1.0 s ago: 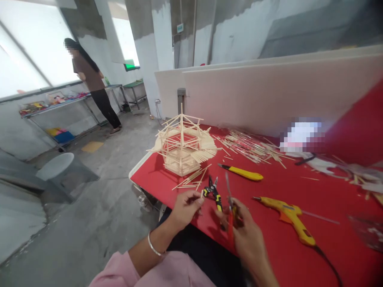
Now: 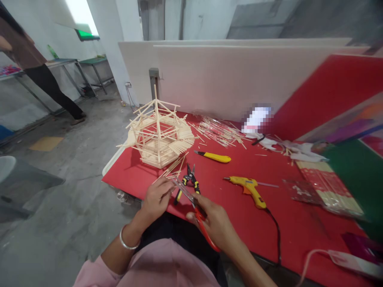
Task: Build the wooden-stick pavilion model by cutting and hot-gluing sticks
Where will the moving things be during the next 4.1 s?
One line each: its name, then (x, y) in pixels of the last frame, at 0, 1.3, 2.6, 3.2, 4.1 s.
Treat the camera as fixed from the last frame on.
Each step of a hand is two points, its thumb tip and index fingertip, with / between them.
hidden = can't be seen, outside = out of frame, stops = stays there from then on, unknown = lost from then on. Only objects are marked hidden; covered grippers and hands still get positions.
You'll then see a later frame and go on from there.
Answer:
red and yellow handled scissors: (195, 204) (196, 207) (202, 206) (213, 204) (212, 200)
short wooden stick piece: (174, 183) (175, 189) (176, 185) (178, 187) (197, 190)
left hand: (171, 188)/(178, 190) (174, 190)/(177, 200) (174, 187)/(176, 188) (174, 193)/(180, 190) (192, 190)/(197, 189)
right hand: (189, 212)/(189, 201) (189, 216)/(191, 204) (195, 213)/(200, 197) (204, 208)/(214, 198) (201, 194)/(196, 189)

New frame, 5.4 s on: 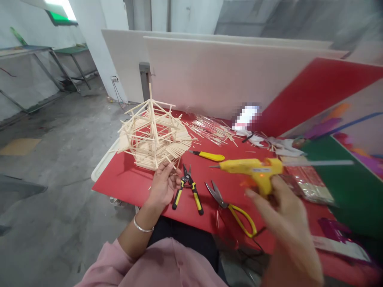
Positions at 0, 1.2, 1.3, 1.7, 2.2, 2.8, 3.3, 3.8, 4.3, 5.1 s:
yellow hot glue gun: (257, 171) (188, 144) (188, 144) (188, 145) (189, 145) (194, 150) (198, 151) (200, 151) (201, 150) (203, 149)
left hand: (175, 163)/(171, 165) (172, 159)/(171, 162) (172, 158)/(171, 162) (172, 158)/(172, 161) (172, 157)/(172, 161) (172, 156)/(174, 160) (173, 155)/(174, 160) (173, 154)/(174, 161) (170, 155)/(171, 160) (172, 152)/(170, 156)
right hand: (236, 182)/(248, 186) (190, 152)/(198, 146) (190, 152)/(198, 145) (191, 153)/(197, 145) (191, 153)/(198, 146) (197, 158)/(203, 153) (200, 159)/(208, 157) (201, 159)/(209, 155) stops

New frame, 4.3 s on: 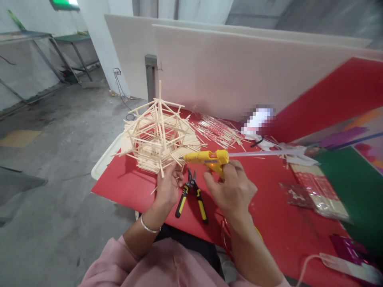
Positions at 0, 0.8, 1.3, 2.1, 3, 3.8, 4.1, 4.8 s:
yellow hot glue gun: (212, 159) (210, 158) (210, 159) (209, 159) (201, 158) (272, 197) (256, 197) (258, 200)
left hand: (176, 161)/(176, 166) (178, 158)/(176, 162) (176, 157)/(177, 161) (177, 157)/(177, 161) (184, 181)/(181, 185) (180, 186)/(175, 187) (176, 188)/(171, 189) (172, 194)/(174, 197)
right hand: (211, 167)/(220, 162) (212, 168)/(219, 162) (211, 168)/(219, 163) (212, 169)/(218, 162) (200, 168)/(210, 160) (268, 201)/(269, 204) (262, 200)/(265, 198) (196, 204)/(193, 195)

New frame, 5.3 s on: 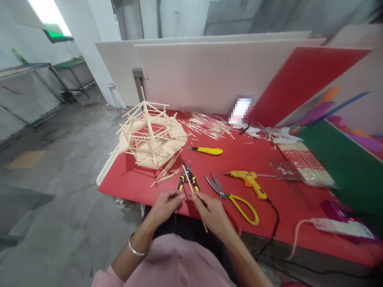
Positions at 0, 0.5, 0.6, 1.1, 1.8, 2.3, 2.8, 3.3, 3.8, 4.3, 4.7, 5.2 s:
long wooden stick: (194, 195) (188, 178) (188, 174) (184, 167) (180, 161) (178, 160) (170, 154) (167, 154) (167, 153) (173, 160) (190, 181) (205, 178)
left hand: (187, 195)/(185, 201) (175, 162)/(175, 166) (173, 158)/(172, 164) (171, 153)/(169, 161) (168, 152)/(166, 159) (167, 151)/(166, 159) (167, 151)/(165, 159) (167, 151)/(166, 159) (167, 151)/(166, 159) (169, 164)/(169, 174) (185, 184)/(190, 180) (180, 187)/(185, 188)
right hand: (191, 195)/(187, 199) (197, 192)/(191, 186) (196, 187)/(191, 180) (192, 179)/(189, 175) (187, 170)/(186, 166) (188, 169)/(186, 167) (177, 160)/(179, 159) (175, 158)/(179, 159) (175, 158)/(179, 159) (181, 165)/(184, 166) (192, 183)/(195, 184) (196, 194)/(191, 188)

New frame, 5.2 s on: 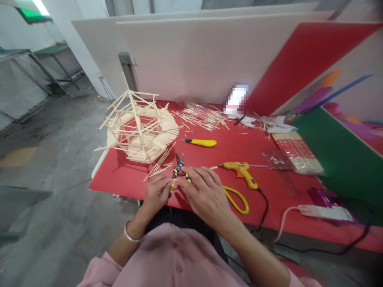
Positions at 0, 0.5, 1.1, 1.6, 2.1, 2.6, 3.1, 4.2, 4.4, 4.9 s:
black and yellow cutting pliers: (179, 169) (179, 169) (187, 178) (192, 199) (186, 186) (187, 187) (189, 189) (188, 191) (185, 193) (183, 189)
long wooden stick: (194, 173) (180, 162) (181, 159) (187, 154) (195, 160) (200, 163) (203, 165) (191, 160) (192, 163) (188, 162)
left hand: (171, 182)/(176, 182) (165, 176)/(168, 177) (166, 174)/(168, 174) (173, 169)/(175, 169) (174, 173)/(178, 178) (179, 176)/(184, 176) (179, 175)/(177, 185) (173, 173)/(176, 175) (172, 173)/(173, 180) (166, 172)/(165, 172)
right hand: (187, 188)/(182, 182) (208, 187)/(210, 179) (189, 193)/(196, 172) (197, 218)/(180, 195) (188, 202)/(184, 178) (190, 205)/(184, 182) (192, 206)/(184, 183) (189, 211)/(180, 184) (189, 216)/(177, 191) (185, 195)/(172, 186)

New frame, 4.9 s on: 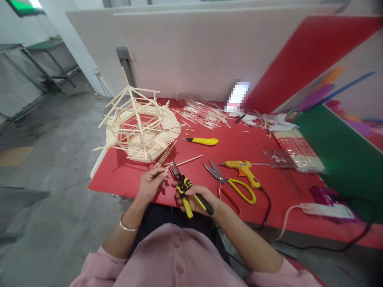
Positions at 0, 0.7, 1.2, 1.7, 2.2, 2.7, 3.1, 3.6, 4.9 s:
red and yellow handled scissors: (223, 180) (223, 180) (224, 181) (223, 186) (188, 195) (188, 190) (187, 189) (187, 190) (214, 181)
black and yellow cutting pliers: (185, 188) (182, 182) (185, 180) stops
short wooden stick piece: (167, 170) (166, 176) (189, 176) (180, 185) (161, 184) (166, 179) (167, 177) (168, 176) (172, 172)
left hand: (168, 172)/(167, 172) (165, 170)/(163, 172) (200, 184)/(195, 179) (184, 188)/(184, 185) (166, 185)/(172, 185) (169, 179)/(175, 180) (170, 177)/(176, 179) (170, 178)/(175, 182) (172, 172)/(171, 170)
right hand: (188, 195)/(174, 186) (187, 188)/(188, 177) (231, 197)/(229, 181) (222, 196)/(225, 179) (184, 209)/(186, 186) (184, 202)/(186, 182) (185, 202)/(184, 182) (185, 201)/(185, 181) (209, 189)/(201, 182)

